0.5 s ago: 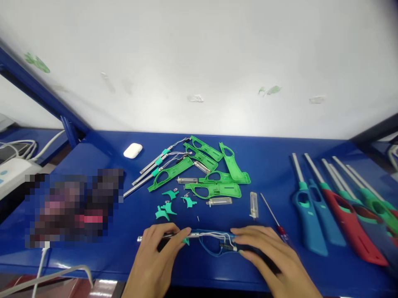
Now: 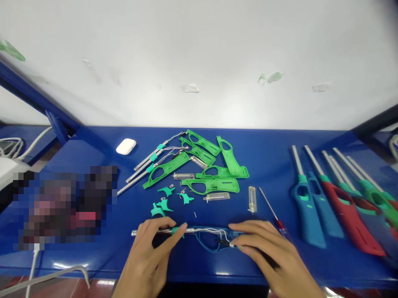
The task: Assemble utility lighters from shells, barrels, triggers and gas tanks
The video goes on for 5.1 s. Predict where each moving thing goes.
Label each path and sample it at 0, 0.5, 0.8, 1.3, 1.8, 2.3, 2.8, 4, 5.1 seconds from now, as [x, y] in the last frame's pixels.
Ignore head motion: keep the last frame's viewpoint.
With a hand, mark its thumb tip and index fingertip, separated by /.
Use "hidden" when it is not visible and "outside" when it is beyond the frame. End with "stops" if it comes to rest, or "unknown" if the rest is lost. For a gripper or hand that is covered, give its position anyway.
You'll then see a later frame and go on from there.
teal plastic trigger: [185, 198] [185, 198] [185, 198] [185, 198] [185, 198] [185, 198] [185, 198] [189, 200] [219, 243]
left hand: [166, 238]/[188, 225] [162, 237]/[188, 227] [162, 235]/[190, 226] [161, 235]/[192, 226] [161, 234]/[193, 226] [163, 238]/[193, 227] [193, 230]/[194, 233] [185, 201]/[185, 194] [196, 236]/[216, 239]
right hand: [243, 246]/[231, 245] [243, 247]/[233, 243] [244, 249]/[233, 243] [243, 245]/[233, 246] [244, 245]/[232, 243] [245, 244]/[233, 244] [243, 245]/[230, 237] [240, 245]/[231, 241] [243, 244]/[234, 245]

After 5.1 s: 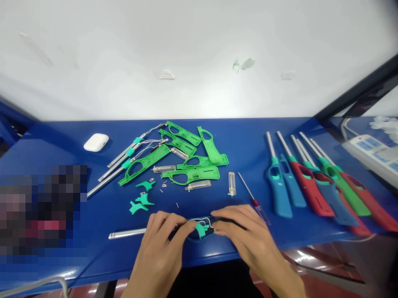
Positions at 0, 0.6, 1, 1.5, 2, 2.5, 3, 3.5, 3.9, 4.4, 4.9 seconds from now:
blue lighter shell half: [213, 226] [212, 225] [212, 228] [209, 233] [209, 233] [211, 231] stops
left hand: [177, 227]/[197, 226] [181, 232]/[195, 228] [177, 237]/[192, 231] [177, 238]/[192, 235] [174, 238]/[192, 234] [176, 233]/[192, 228] [184, 235]/[196, 228] [191, 238]/[198, 227] [191, 241]/[197, 230] [191, 233]/[195, 210] [189, 234]/[196, 214]
right hand: [223, 227]/[214, 229] [221, 231]/[212, 229] [220, 226]/[210, 222] [210, 221]/[205, 226] [215, 221]/[205, 222] [220, 239]/[216, 239] [221, 237]/[212, 236] stops

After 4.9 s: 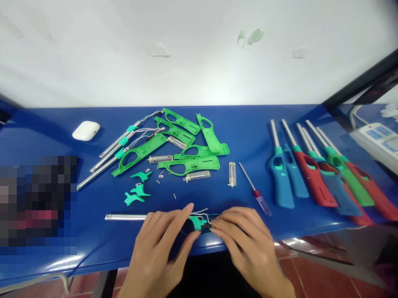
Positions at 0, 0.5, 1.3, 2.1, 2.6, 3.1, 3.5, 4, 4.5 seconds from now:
clear gas tank: [233, 174] [233, 174] [233, 174] [233, 174] [233, 174] [229, 179] [227, 190] [233, 201] [219, 221]
small metal valve lever: [161, 175] [161, 175] [161, 175] [161, 175] [161, 175] [161, 175] [160, 176] [171, 194] [189, 222]
left hand: [186, 226]/[193, 205] [186, 229]/[198, 221] [181, 227]/[197, 220] [185, 233]/[199, 221] [187, 228]/[199, 216] [149, 188]/[156, 182] [152, 180]/[158, 177] [158, 172]/[160, 177] [175, 225]/[187, 229]
right hand: [219, 225]/[212, 226] [219, 227]/[211, 227] [221, 226]/[209, 230] [219, 232]/[208, 227] [249, 187]/[243, 183] [238, 192]/[221, 181] [225, 192]/[223, 188] [228, 208]/[227, 202] [209, 226]/[209, 222]

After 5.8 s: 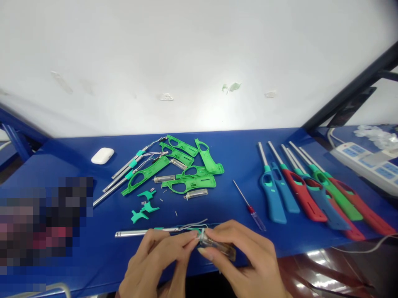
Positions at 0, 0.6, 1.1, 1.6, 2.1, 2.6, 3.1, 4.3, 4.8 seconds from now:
blue lighter shell half: [211, 228] [211, 228] [211, 228] [212, 235] [213, 238] [213, 240] stops
teal plastic trigger: [199, 232] [199, 232] [199, 232] [199, 237] [199, 239] [200, 240] [202, 242] stops
clear gas tank: [217, 247] [215, 255] [227, 226] [225, 219] [221, 224] [222, 239] [232, 224] [224, 229] [222, 230]
right hand: [203, 248]/[206, 242] [198, 256]/[204, 254] [215, 227]/[218, 225] [211, 216]/[205, 214] [210, 222]/[208, 228] [218, 228]/[209, 232] [227, 233]/[217, 203] [228, 233]/[218, 224] [228, 235]/[216, 224]

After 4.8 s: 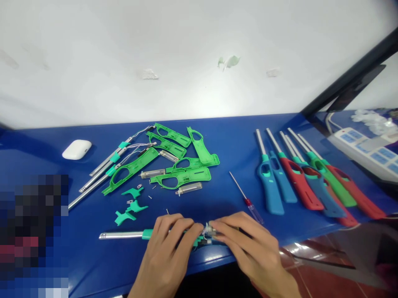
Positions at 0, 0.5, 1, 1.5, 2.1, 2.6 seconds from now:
left hand: [186, 236]/[201, 228] [184, 231]/[200, 228] [185, 231]/[201, 229] [175, 237]/[184, 224] [170, 237]/[185, 231] [169, 242]/[193, 232]
right hand: [224, 232]/[211, 224] [224, 232]/[212, 225] [222, 233]/[210, 227] [221, 233]/[212, 223] [229, 238]/[211, 226] [231, 235]/[210, 227]

